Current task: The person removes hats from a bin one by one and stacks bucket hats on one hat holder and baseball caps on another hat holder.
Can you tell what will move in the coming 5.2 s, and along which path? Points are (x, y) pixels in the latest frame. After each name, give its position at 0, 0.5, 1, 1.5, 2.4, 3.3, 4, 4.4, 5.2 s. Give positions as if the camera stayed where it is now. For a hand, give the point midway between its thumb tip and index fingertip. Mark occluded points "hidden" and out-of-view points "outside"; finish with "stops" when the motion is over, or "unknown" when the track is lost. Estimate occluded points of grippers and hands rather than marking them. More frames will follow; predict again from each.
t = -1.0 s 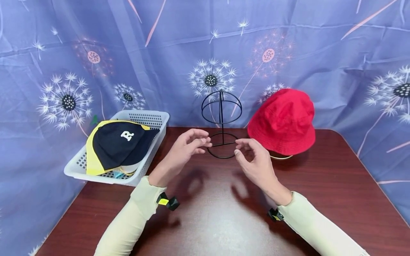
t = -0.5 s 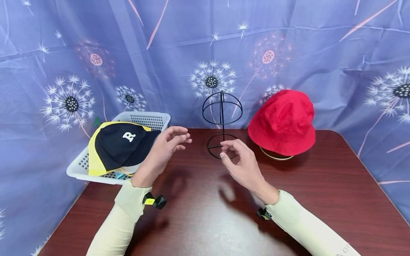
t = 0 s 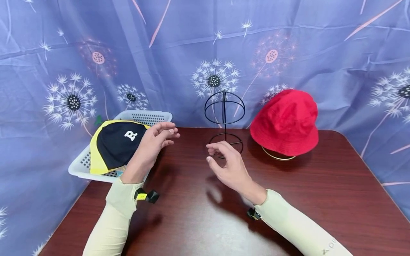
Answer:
left hand: (176, 128) (153, 123) (129, 121) (111, 122) (98, 126) (104, 129) (115, 124) (118, 120) (121, 116)
right hand: (209, 153) (189, 158) (173, 162) (160, 165) (143, 173) (140, 178) stops

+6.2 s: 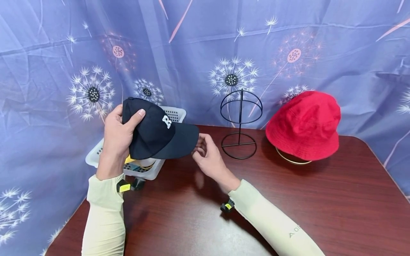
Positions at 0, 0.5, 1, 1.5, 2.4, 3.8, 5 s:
navy baseball cap with white R: (156, 131) (164, 134) (176, 141) (184, 146) (208, 141) (218, 135) (239, 130)
left hand: (144, 108) (152, 110) (166, 116) (172, 119) (182, 121) (203, 135) (182, 123)
right hand: (196, 144) (208, 139) (212, 149) (215, 158) (232, 147) (240, 141) (279, 134)

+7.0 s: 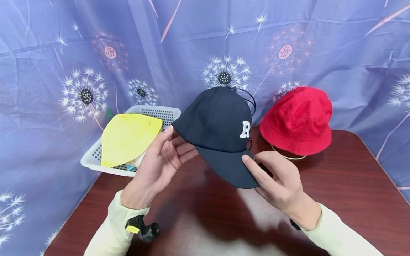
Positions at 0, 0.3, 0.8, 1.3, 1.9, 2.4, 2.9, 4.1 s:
navy baseball cap with white R: (221, 133) (219, 137) (214, 145) (209, 154) (212, 159) (220, 170) (227, 172) (234, 151)
left hand: (182, 126) (184, 126) (180, 127) (177, 126) (177, 123) (183, 127) (191, 128) (199, 121)
right hand: (251, 164) (246, 168) (229, 178) (217, 191) (262, 141) (262, 140) (266, 139) (271, 124)

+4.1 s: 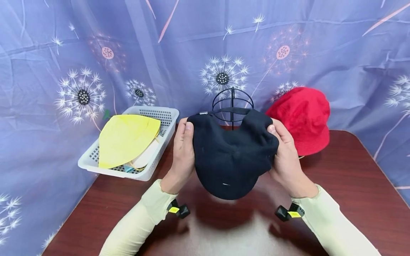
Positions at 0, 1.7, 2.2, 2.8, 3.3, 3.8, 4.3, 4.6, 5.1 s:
navy baseball cap with white R: (232, 152) (233, 100) (233, 107) (232, 114) stops
left hand: (197, 122) (210, 85) (212, 97) (212, 104) (210, 104) (208, 105) (207, 104) (206, 104) (206, 108)

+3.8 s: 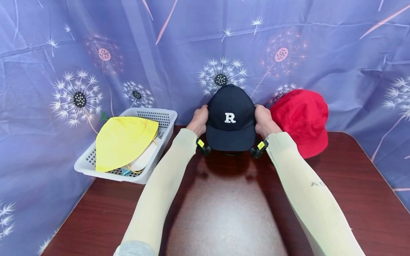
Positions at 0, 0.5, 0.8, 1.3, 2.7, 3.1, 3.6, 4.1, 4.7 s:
left hand: (206, 106) (206, 106) (204, 105) (204, 110) (199, 129) (199, 134) (188, 136) (158, 128) (119, 122)
right hand: (257, 107) (260, 100) (261, 102) (262, 108) (265, 127) (258, 134) (243, 140) (223, 146) (197, 151)

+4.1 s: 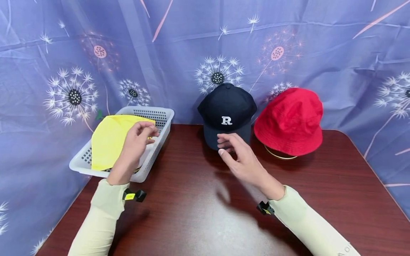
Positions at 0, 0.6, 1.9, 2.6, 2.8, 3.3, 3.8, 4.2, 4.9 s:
yellow bucket hat: (117, 139) (117, 139) (117, 139) (121, 138) (121, 138) (121, 137) (122, 137) (125, 136) (125, 132)
left hand: (155, 126) (115, 120) (100, 125) (104, 126) (102, 128) (102, 134) (111, 132) (118, 131) (119, 124)
right hand: (220, 144) (194, 149) (148, 162) (145, 169) (146, 170) (142, 170) unknown

